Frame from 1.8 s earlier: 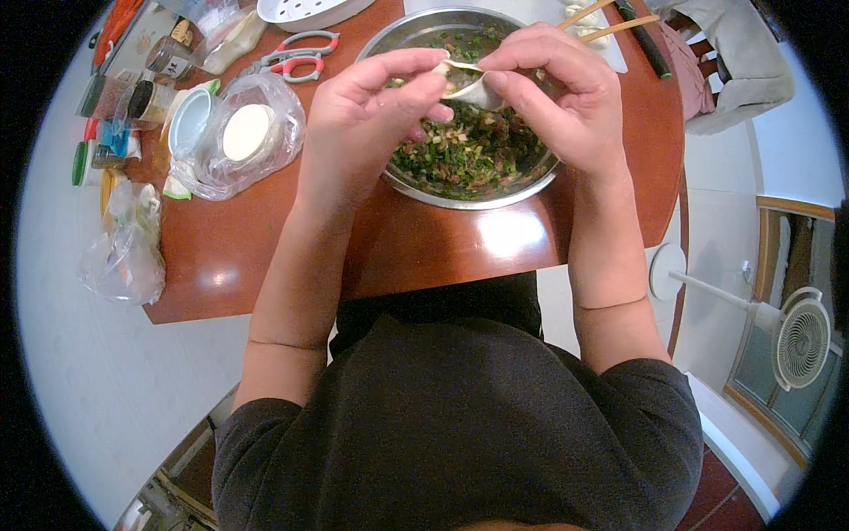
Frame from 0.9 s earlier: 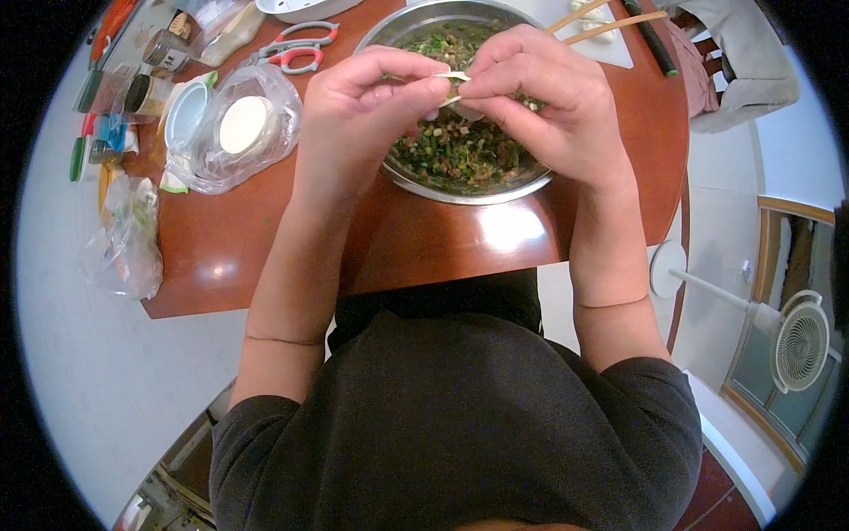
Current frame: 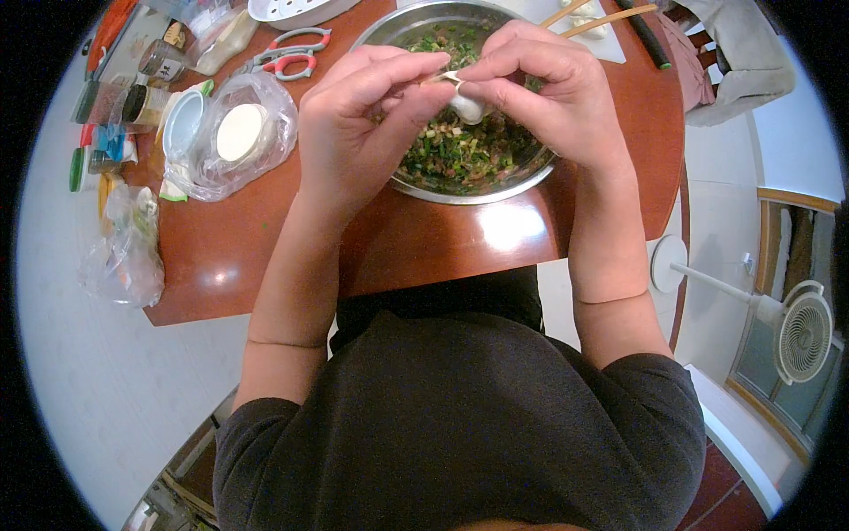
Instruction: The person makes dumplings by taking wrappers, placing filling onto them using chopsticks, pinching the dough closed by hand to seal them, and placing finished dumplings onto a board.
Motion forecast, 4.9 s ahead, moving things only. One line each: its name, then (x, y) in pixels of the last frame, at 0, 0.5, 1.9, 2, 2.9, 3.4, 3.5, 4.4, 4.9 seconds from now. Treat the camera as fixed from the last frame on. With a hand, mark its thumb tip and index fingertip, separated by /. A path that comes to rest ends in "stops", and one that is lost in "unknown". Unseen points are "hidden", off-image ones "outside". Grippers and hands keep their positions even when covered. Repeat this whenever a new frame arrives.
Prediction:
white pleated dumpling: (460, 98) (462, 102) (453, 54) (452, 55) (451, 88) (456, 95) (453, 87) (450, 104) (454, 76)
left hand: (441, 90)/(445, 59) (447, 95)/(447, 78) (407, 64)/(408, 45) (412, 64)/(416, 39) (437, 86)/(437, 69) (451, 95)/(446, 71) (453, 93)/(445, 61) (439, 101)/(437, 88) (455, 101)/(416, 23)
right hand: (474, 86)/(468, 75) (471, 88)/(464, 79) (501, 58)/(484, 38) (497, 60)/(483, 41) (472, 94)/(461, 70) (474, 80)/(476, 70) (481, 74)/(482, 67) (463, 95)/(463, 81) (491, 64)/(489, 59)

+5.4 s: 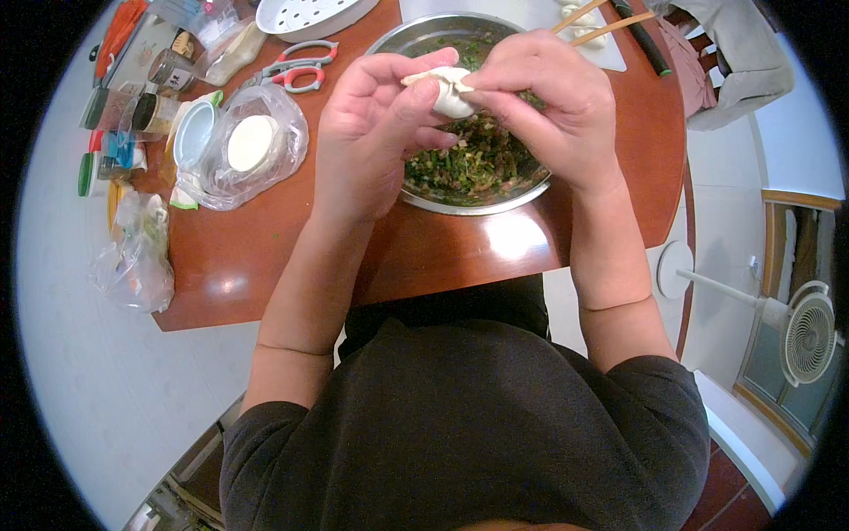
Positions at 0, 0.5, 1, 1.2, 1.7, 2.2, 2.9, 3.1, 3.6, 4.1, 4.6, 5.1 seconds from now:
white pleated dumpling: (447, 92) (454, 100) (448, 100) (453, 101) (460, 89) (439, 83) (457, 104) (460, 107) (449, 94) (443, 89) (453, 91) (462, 106)
left hand: (429, 85)/(423, 60) (449, 108)/(449, 74) (442, 99)/(442, 77) (449, 104)/(446, 72) (466, 114)/(423, 55) (411, 74)/(438, 59) (436, 97)/(446, 80) (450, 102)/(456, 78) (456, 113)/(412, 43) (455, 113)/(420, 62) (463, 120)/(434, 68) (476, 133)/(459, 87)
right hand: (482, 89)/(481, 81) (474, 100)/(469, 77) (469, 105)/(470, 95) (470, 94)/(469, 81) (477, 79)/(477, 70) (516, 59)/(483, 29) (485, 98)/(481, 90) (479, 103)/(473, 93) (484, 90)/(480, 85) (477, 87)/(465, 68) (477, 80)/(476, 75) (472, 79)/(468, 74)

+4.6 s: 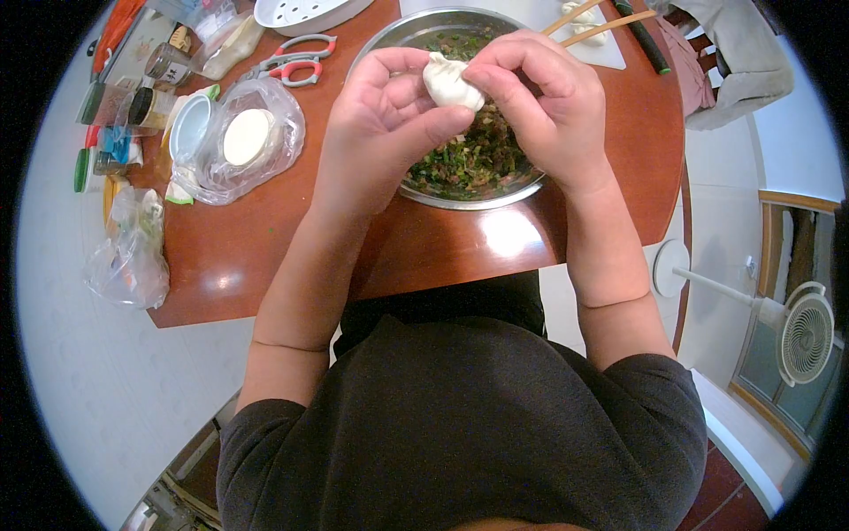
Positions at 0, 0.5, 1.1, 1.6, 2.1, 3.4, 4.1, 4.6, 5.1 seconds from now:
white pleated dumpling: (452, 84) (461, 99) (439, 71) (440, 73) (445, 79) (438, 58) (459, 97) (678, 52) outside
left hand: (462, 113)/(433, 60) (475, 126)/(458, 80) (435, 87)/(421, 53) (447, 92)/(418, 56) (456, 100)/(428, 63) (404, 58)/(438, 41) (414, 58)/(458, 74) (420, 75)/(416, 50) (441, 99)/(432, 59)
right hand: (476, 73)/(475, 68) (471, 72)/(468, 66) (486, 88)/(478, 75) (479, 86)/(481, 74) (479, 82)/(475, 69) (507, 61)/(479, 33) (474, 130)/(450, 73) (671, 73)/(672, 38) outside

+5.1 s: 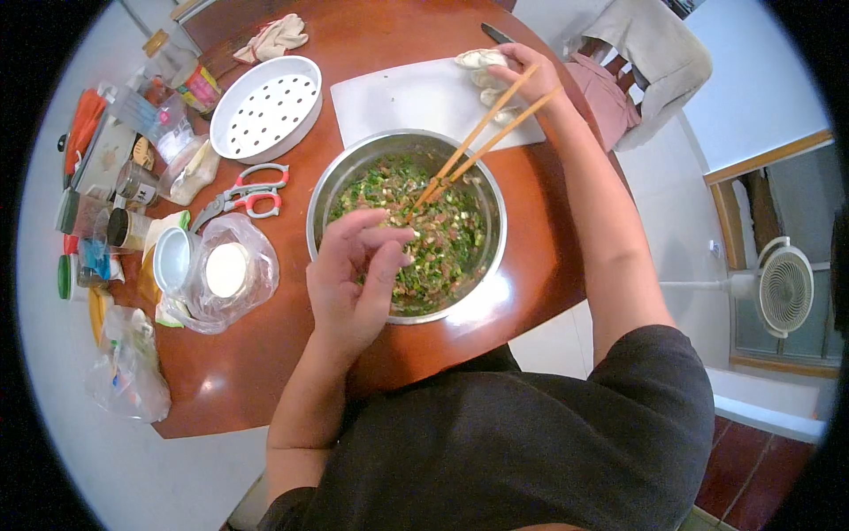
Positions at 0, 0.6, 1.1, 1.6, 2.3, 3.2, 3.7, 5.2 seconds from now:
white pleated dumpling: (492, 60) (434, 58) (436, 63) (436, 63) hidden hidden hidden hidden
round white dumpling wrapper: (227, 269) (227, 269) (227, 269) (227, 269) (237, 263) (213, 270) (246, 226) (299, 199)
pair of wooden chopsticks: (480, 138) (480, 138) (480, 138) (480, 138) (498, 165) (561, 195) (529, 179) (496, 169)
left hand: (391, 246)/(378, 211) (394, 247)/(375, 211) (393, 246)/(381, 211) (291, 220)/(285, 196) (236, 283)/(224, 261) (201, 273)/(201, 267) (203, 255)/(227, 217) (259, 216)/(282, 180)
right hand: (491, 70)/(494, 53) (439, 63)/(436, 51) (449, 61)/(447, 43) (544, 117)/(523, 122) (466, 151)/(454, 157) (533, 176)/(524, 181) (519, 152)/(507, 166) (515, 123)/(495, 152)

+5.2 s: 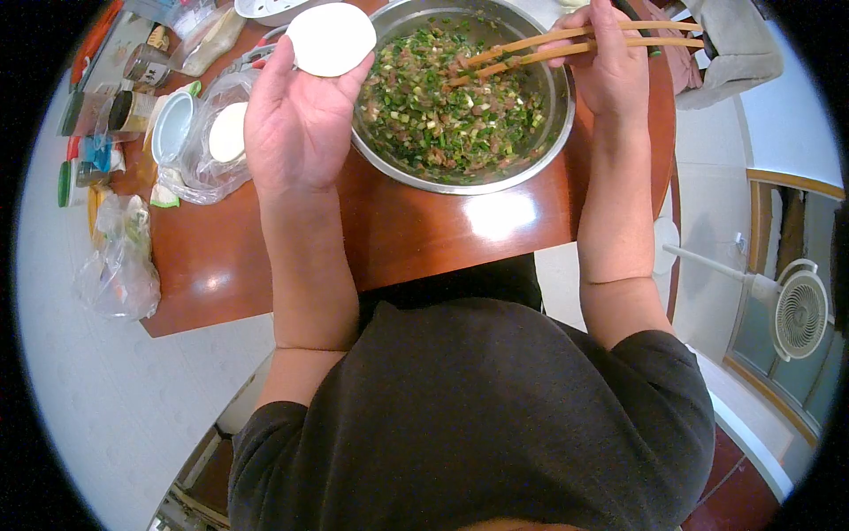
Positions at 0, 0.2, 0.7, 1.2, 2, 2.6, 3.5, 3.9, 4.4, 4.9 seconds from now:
round white dumpling wrapper: (330, 40) (328, 40) (335, 40) (336, 38) (337, 39) (433, 58) (431, 59) (419, 56) (429, 57) (366, 42)
pair of wooden chopsticks: (573, 44) (597, 50) (600, 55) (618, 52) (608, 35) (582, 43) (556, 38) (563, 51) (564, 33) (614, 43)
left hand: (278, 44)/(313, 16) (279, 40)/(314, 12) (280, 38)/(321, 11) (281, 41)/(318, 11) (282, 42)/(318, 15) (367, 45)/(432, 28) (372, 47)/(432, 30) (364, 39)/(423, 20) (363, 41)/(428, 24) (297, 49)/(349, 16)
right hand: outside/(577, 24) (633, 15)/(595, 27) (618, 20)/(582, 32) (613, 14)/(586, 31) (655, 15)/(623, 22) (636, 13)/(606, 26) (642, 17)/(601, 18) (640, 26)/(597, 31) (647, 19)/(608, 21) (643, 7)/(619, 30)

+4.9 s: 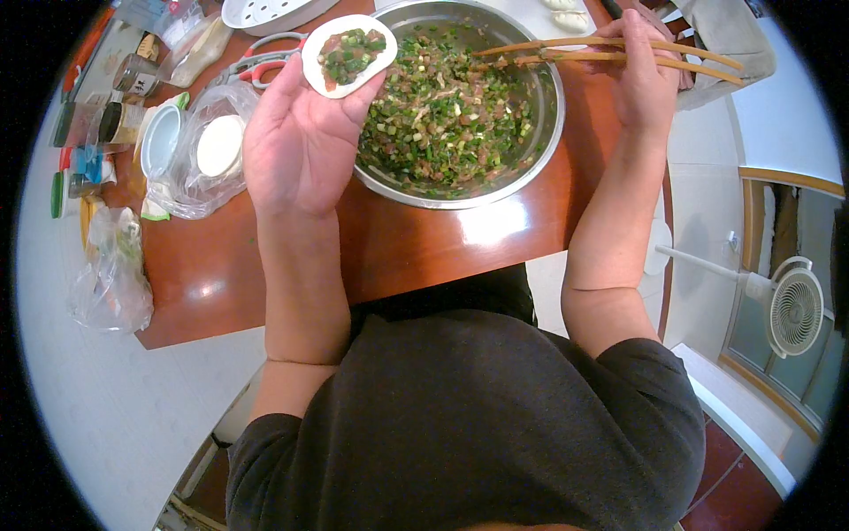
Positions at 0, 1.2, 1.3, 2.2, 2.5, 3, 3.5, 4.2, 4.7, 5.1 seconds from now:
round white dumpling wrapper: (349, 56) (346, 55) (349, 55) (412, 69) (419, 73) (414, 71) (410, 68) (410, 68) (406, 67) (393, 64)
pair of wooden chopsticks: (606, 49) (591, 46) (599, 45) (571, 48) (566, 48) (552, 47) (565, 39) (551, 35) (560, 36) (575, 39)
left hand: (280, 64)/(332, 28) (278, 62)/(332, 29) (283, 61)/(337, 29) (346, 63)/(403, 35) (352, 65)/(410, 37) (352, 63)/(408, 36) (345, 62)/(402, 34) (347, 59)/(402, 34) (338, 60)/(398, 33) (327, 59)/(383, 33)
right hand: (636, 12)/(611, 36) (606, 14)/(571, 28) (623, 16)/(589, 26) (637, 22)/(594, 29) (633, 22)/(588, 30) (641, 23)/(595, 27) (652, 24)/(609, 26) (646, 24)/(601, 22) (652, 25)/(611, 25) (625, 13)/(592, 21)

